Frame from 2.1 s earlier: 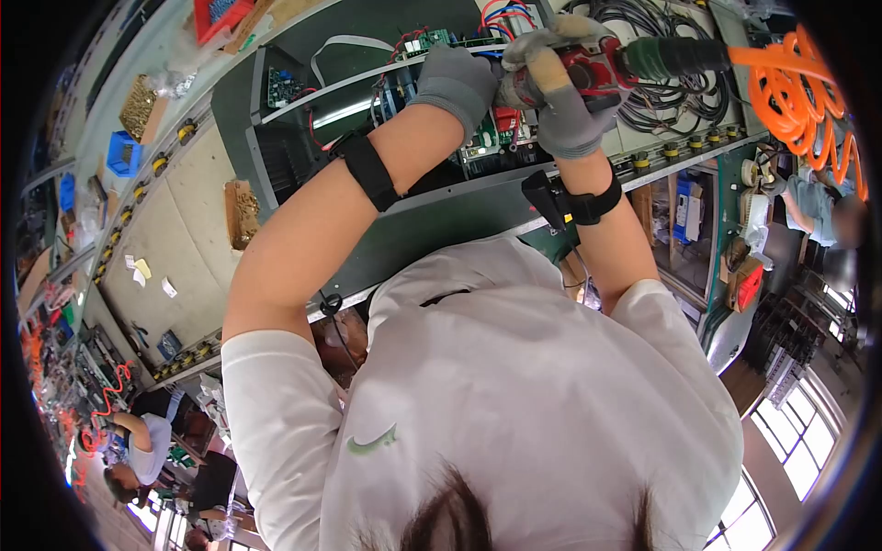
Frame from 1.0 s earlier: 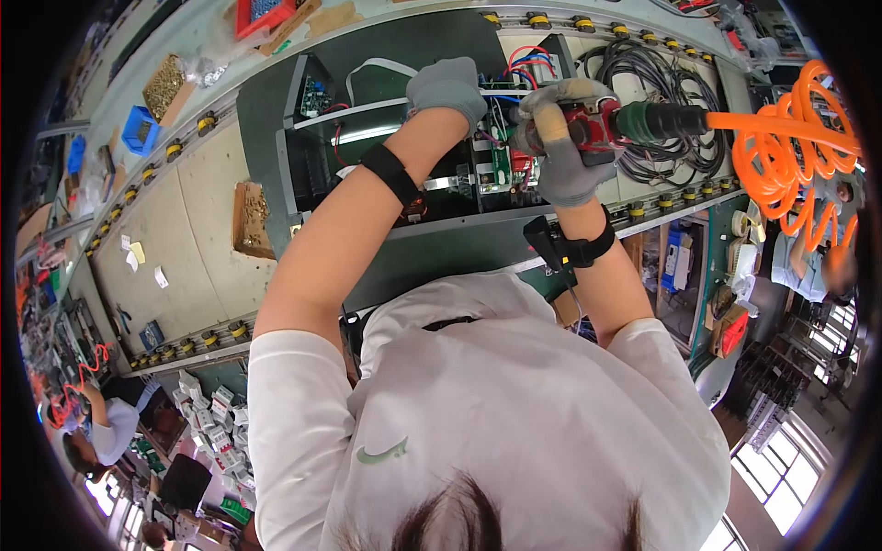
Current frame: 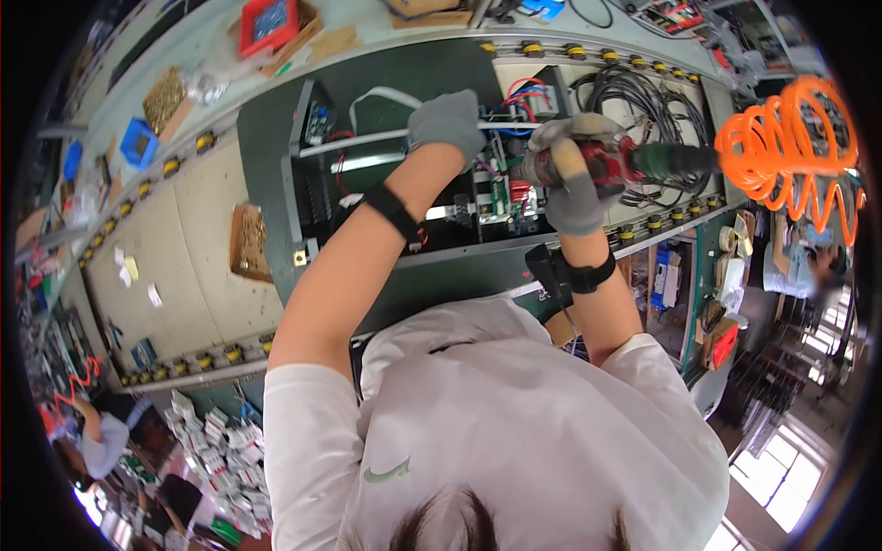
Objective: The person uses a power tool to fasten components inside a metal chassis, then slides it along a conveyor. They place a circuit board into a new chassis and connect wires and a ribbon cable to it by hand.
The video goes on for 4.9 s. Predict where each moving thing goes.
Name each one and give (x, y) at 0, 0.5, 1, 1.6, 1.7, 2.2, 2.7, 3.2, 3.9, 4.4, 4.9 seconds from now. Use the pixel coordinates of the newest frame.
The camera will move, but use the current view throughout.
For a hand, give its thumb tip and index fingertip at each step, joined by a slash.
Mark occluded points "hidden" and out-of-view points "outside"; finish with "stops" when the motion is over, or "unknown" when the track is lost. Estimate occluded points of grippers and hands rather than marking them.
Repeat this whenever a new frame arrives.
red pneumatic screwdriver with orange coiled hose: (598, 163) (679, 224) (684, 248) stops
left hand: (473, 128)/(466, 115) (513, 131)/(482, 112) (484, 149)/(488, 140) (549, 217)/(553, 233) (546, 213)/(551, 231) (553, 216)/(553, 231) (554, 214)/(551, 225) (555, 219)/(554, 235) (555, 212)/(556, 222) (549, 207)/(553, 212) (571, 216)/(563, 218)
right hand: (557, 148)/(580, 127) (684, 207)/(690, 191) (693, 233)/(695, 216) (715, 244)/(717, 221) (708, 243)/(711, 220) (712, 246)/(717, 221) (711, 253)/(715, 229) (709, 237)/(711, 214) (711, 245)/(713, 222) stops

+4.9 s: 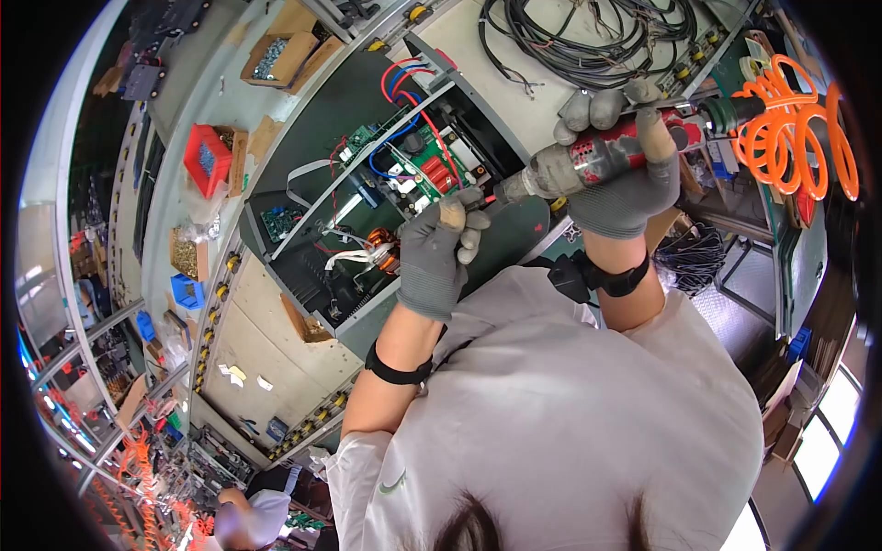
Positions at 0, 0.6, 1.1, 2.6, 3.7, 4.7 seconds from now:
red pneumatic screwdriver with orange coiled hose: (613, 152) (632, 136) (632, 129) (542, 118) (461, 119) (507, 69)
left hand: (455, 200)/(472, 193) (450, 143)/(432, 150) (454, 159)/(464, 166) (441, 133)/(433, 143) (429, 131)/(415, 133) (403, 201)/(405, 199)
right hand: (652, 121)/(643, 91) (672, 105)/(655, 92) (668, 102)/(649, 87) (503, 110)/(515, 85) (417, 142)/(414, 110) (463, 74)/(463, 37)

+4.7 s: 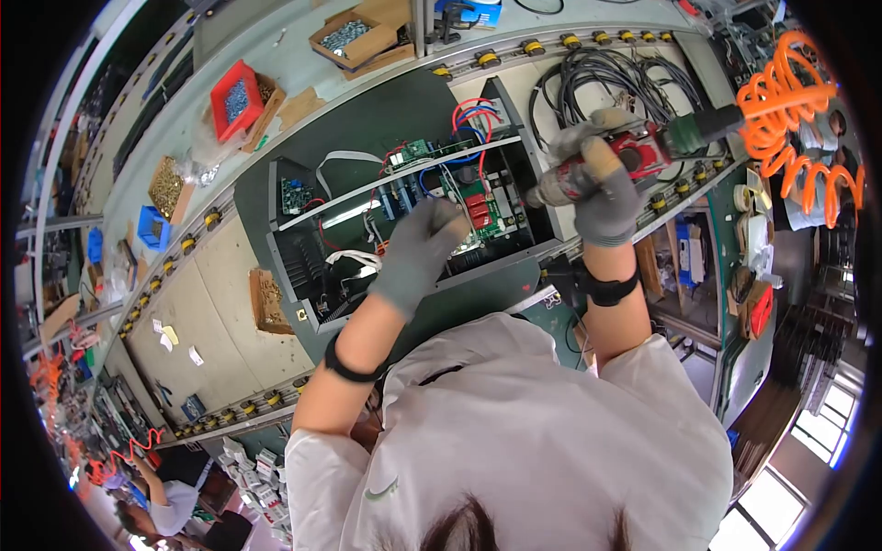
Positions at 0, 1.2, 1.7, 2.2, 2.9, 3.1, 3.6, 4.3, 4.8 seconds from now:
red pneumatic screwdriver with orange coiled hose: (620, 160) (518, 81) (575, 182) (449, 397) (497, 432) (543, 409) (598, 352) (621, 300) (604, 295)
left hand: (463, 223)/(459, 222) (291, 259)/(288, 261) (286, 344)/(304, 315) (344, 352)/(377, 354) (378, 374)/(414, 361) (375, 327)/(402, 310) (392, 245)/(400, 235) (425, 259)/(415, 251) (429, 252)/(423, 244)
right hand: (591, 148)/(598, 121) (504, 107)/(510, 103) (554, 165)/(548, 131) (505, 410)/(478, 361) (536, 440)/(535, 408) (583, 410)/(588, 379) (632, 345)/(640, 313) (629, 288)/(630, 260) (611, 282)/(615, 255)

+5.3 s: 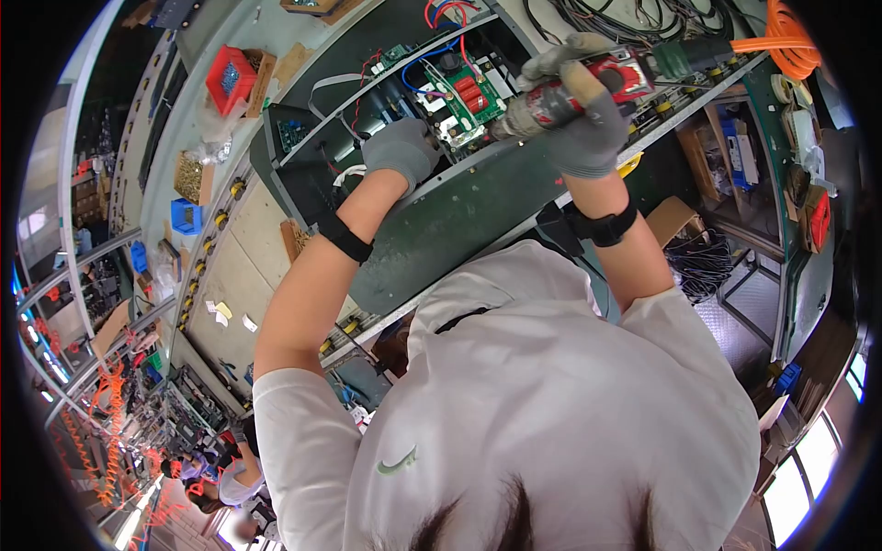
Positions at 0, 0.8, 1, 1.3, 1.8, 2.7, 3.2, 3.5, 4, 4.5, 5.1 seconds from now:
red pneumatic screwdriver with orange coiled hose: (579, 94) (462, 98) (444, 102) (431, 98) (425, 111) (434, 111) (480, 74) (557, 81) (534, 99) (548, 103) (598, 134)
left hand: (434, 147)/(422, 141) (413, 147)/(412, 149) (417, 150)/(413, 151) (423, 157)/(427, 152) (415, 161)/(422, 148) (412, 161)/(415, 154) (399, 148)/(402, 135) (398, 163)/(399, 159) (408, 170)/(401, 172) (411, 153)/(401, 154) (395, 194)/(414, 173)
right hand: (574, 74)/(572, 44) (426, 122)/(419, 91) (412, 125)/(402, 96) (400, 122)/(391, 96) (396, 114)/(393, 95) (405, 121)/(404, 98) (443, 48)/(449, 16) (513, 80)/(536, 75) (536, 112)/(543, 87) (534, 112)/(549, 82) (598, 91)/(592, 58)

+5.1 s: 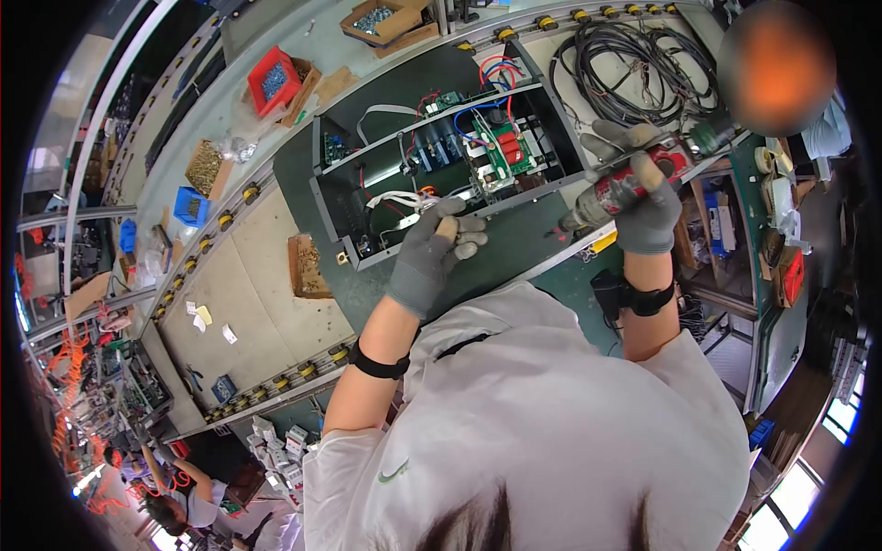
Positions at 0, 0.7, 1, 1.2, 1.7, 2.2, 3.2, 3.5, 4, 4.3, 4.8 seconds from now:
red pneumatic screwdriver with orange coiled hose: (631, 185) (603, 183) (596, 159) (601, 135) (597, 102) (596, 98) (586, 105) (580, 104) (564, 99) (582, 100) (582, 98)
left hand: (451, 216)/(463, 203) (453, 195)/(473, 208) (440, 178)/(476, 186) (385, 163)/(386, 152) (449, 186)/(462, 184) (445, 162)/(451, 167) (434, 153)/(434, 153) (432, 161)/(441, 156) (433, 158)/(438, 147) (435, 160)/(443, 147) (442, 159)/(451, 148)
right hand: (636, 154)/(632, 132) (633, 172)/(626, 133) (625, 146)/(615, 115) (633, 116)/(618, 89) (611, 79)/(607, 64) (603, 80)/(601, 69) (593, 85)/(591, 72) (590, 84)/(587, 72) (576, 73)/(566, 70) (597, 71)/(585, 70) (594, 77)/(581, 73)

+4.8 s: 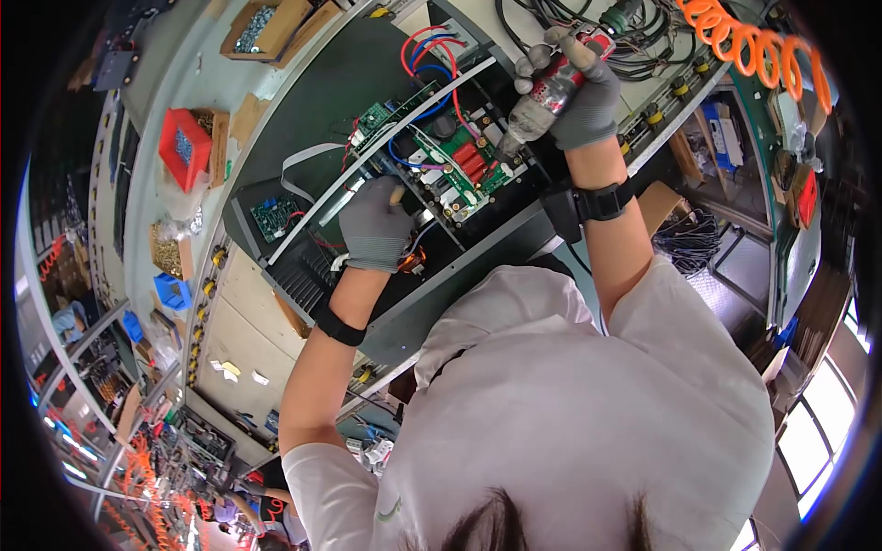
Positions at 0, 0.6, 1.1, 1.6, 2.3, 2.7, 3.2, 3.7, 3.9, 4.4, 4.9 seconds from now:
red pneumatic screwdriver with orange coiled hose: (558, 83) (480, 95) (437, 106) (411, 140) (408, 175) (400, 184) (525, 307) (669, 313) (685, 304) (618, 73) outside
open metal chassis with circuit boards: (407, 190) (407, 190) (407, 190) (407, 190) (407, 190) (407, 190) (407, 190) (407, 190) (407, 190) (393, 198) (399, 165)
left hand: (389, 201)/(395, 182) (397, 201)/(397, 189) (399, 201)/(398, 188) (385, 189)/(379, 179) (395, 188)/(391, 179) (395, 189)/(396, 176) (418, 244)/(412, 234) (430, 229)/(418, 216) (427, 224)/(415, 209) (293, 285)/(281, 285) (286, 278)/(288, 274)
right hand: (573, 47)/(549, 40) (470, 65)/(458, 56) (401, 109)/(402, 78) (367, 169)/(363, 144) (362, 186)/(361, 172) (365, 190)/(355, 165) (457, 278)/(463, 249) (630, 299)/(669, 278) (653, 292)/(684, 265) (590, 93)/(598, 88) (457, 6)/outside

